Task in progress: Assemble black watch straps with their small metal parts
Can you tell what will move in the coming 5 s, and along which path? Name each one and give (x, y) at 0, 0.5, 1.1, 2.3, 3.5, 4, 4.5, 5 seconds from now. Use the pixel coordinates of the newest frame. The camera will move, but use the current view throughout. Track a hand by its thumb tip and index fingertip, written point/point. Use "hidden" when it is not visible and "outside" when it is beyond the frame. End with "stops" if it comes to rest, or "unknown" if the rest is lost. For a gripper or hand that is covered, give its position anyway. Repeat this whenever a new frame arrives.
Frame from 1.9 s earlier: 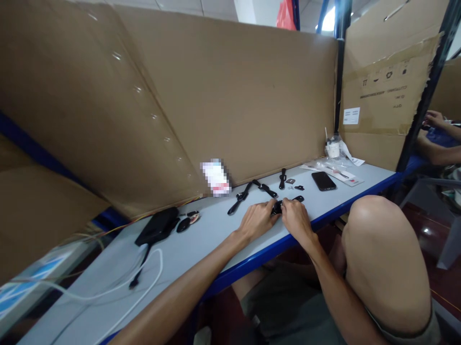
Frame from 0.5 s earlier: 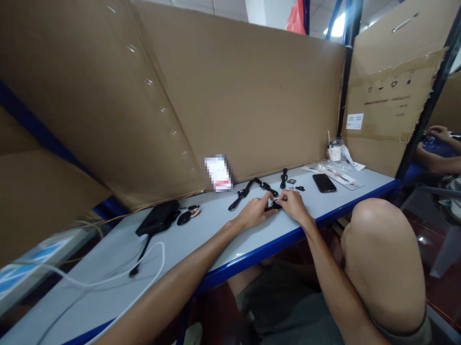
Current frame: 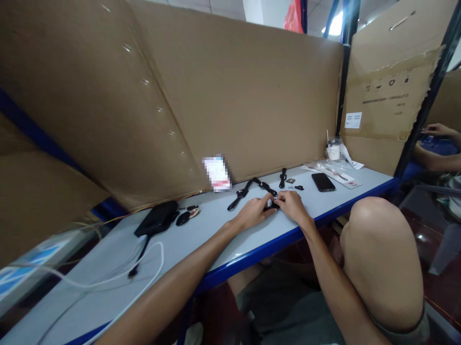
right hand: (275, 200)/(276, 204) (277, 199)/(274, 203) (284, 208)/(283, 201) stops

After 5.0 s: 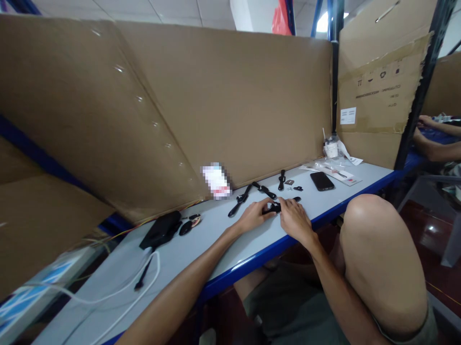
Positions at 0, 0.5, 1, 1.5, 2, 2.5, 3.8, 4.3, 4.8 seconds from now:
right hand: (283, 212)/(279, 198) (282, 211)/(277, 206) (282, 212)/(276, 205) (282, 213)/(273, 208) (283, 213)/(277, 199) (284, 212)/(278, 205) (282, 213)/(279, 206) (282, 213)/(277, 206) (283, 213)/(277, 198)

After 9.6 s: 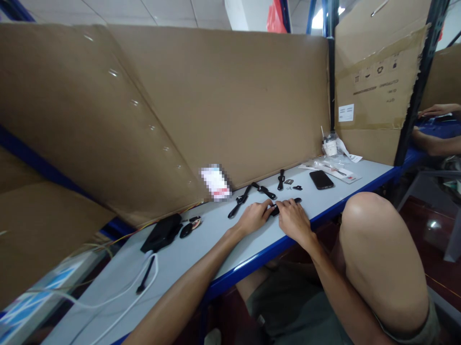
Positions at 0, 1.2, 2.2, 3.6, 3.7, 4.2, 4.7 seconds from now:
black watch with strap: (274, 210) (278, 208) (276, 210) (275, 203) (275, 203) (271, 202) (276, 200)
left hand: (273, 208)/(273, 208) (275, 208)/(273, 205) (271, 208)/(274, 207) (267, 200)/(268, 206) stops
right hand: (283, 212)/(277, 206) (285, 208)/(280, 204) (286, 212)/(279, 204) (290, 207)/(284, 201) (290, 207)/(283, 202) (276, 221)/(268, 216) (247, 305)/(256, 307)

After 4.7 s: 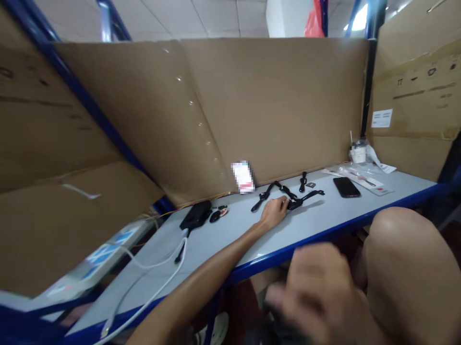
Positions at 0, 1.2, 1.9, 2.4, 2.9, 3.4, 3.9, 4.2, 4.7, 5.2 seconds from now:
black watch with strap: (295, 203) (295, 213) (298, 212) stops
left hand: (285, 201)/(285, 210) (291, 207)/(282, 218) (295, 211)/(281, 218) stops
right hand: (265, 302)/(273, 307) (309, 215)/(299, 211) (310, 213)/(301, 208) (311, 212)/(299, 209) (308, 214)/(299, 208) (298, 214)/(299, 211) (296, 215)/(302, 213) (295, 214)/(302, 213) (303, 206)/(303, 214) (306, 205)/(303, 210)

